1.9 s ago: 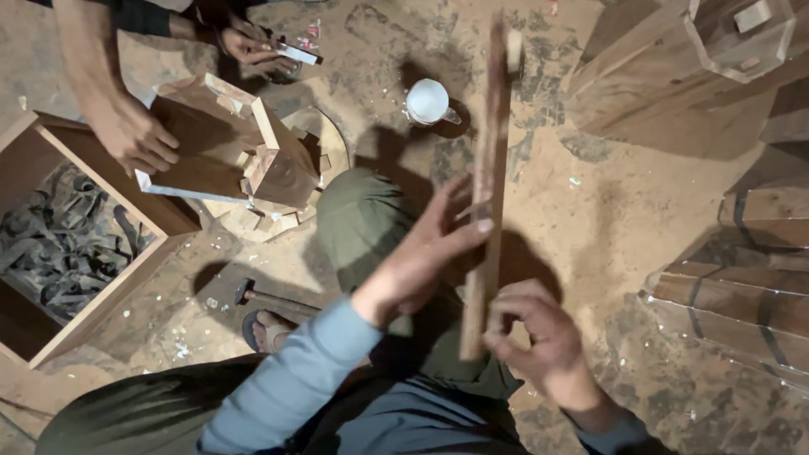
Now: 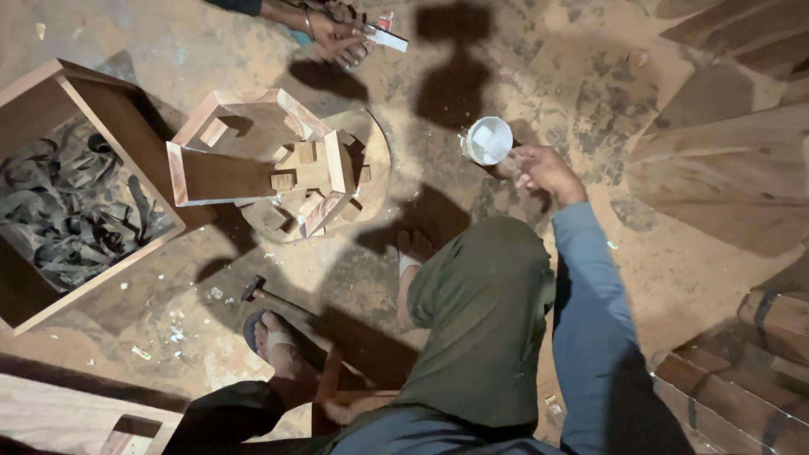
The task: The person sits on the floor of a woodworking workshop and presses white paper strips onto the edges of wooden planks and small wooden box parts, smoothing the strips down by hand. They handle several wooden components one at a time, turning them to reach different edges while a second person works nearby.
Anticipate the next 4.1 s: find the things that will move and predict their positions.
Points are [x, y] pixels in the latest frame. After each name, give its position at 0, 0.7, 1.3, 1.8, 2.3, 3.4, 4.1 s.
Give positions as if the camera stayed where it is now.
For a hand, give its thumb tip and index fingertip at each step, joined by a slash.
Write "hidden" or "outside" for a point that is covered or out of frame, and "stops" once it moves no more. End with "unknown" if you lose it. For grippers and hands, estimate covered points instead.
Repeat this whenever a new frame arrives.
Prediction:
wooden plank with two small blocks: [57, 420] [7, 349] [173, 337] [131, 342] [108, 351] [119, 374] [123, 381]
flat glue spreader: [496, 149] [497, 150] [422, 205] [172, 326] outside [44, 316] [46, 281]
left hand: outside outside/[14, 346] [142, 369]/[144, 299] [113, 382]/[116, 311] [86, 378]/[95, 326] [98, 410]/[100, 341] [94, 413]/[101, 339]
right hand: [519, 163]/[507, 152] [513, 161]/[518, 141] [457, 293]/[429, 255] [228, 374]/[187, 345] outside [130, 362]/[39, 363] [116, 342]/[58, 323]

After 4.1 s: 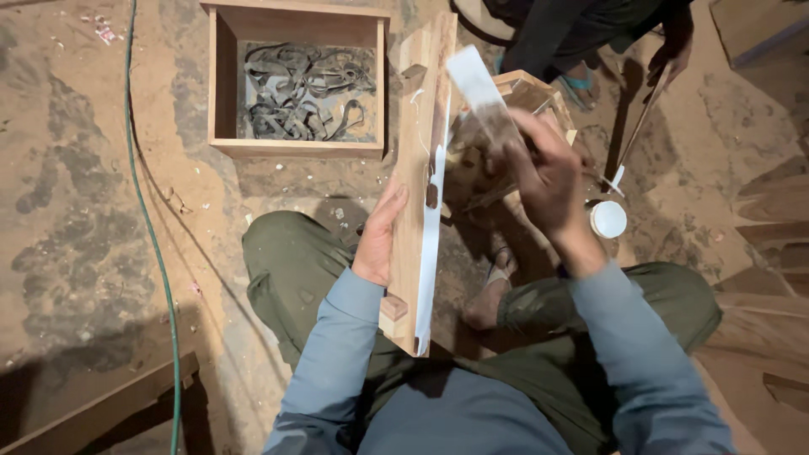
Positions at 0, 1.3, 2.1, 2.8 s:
flat glue spreader: [482, 94] [476, 104] [464, 168] [457, 221]
right hand: [506, 143]/[503, 111] [516, 140]/[492, 118] [488, 215]/[478, 175] [523, 252]/[491, 212]

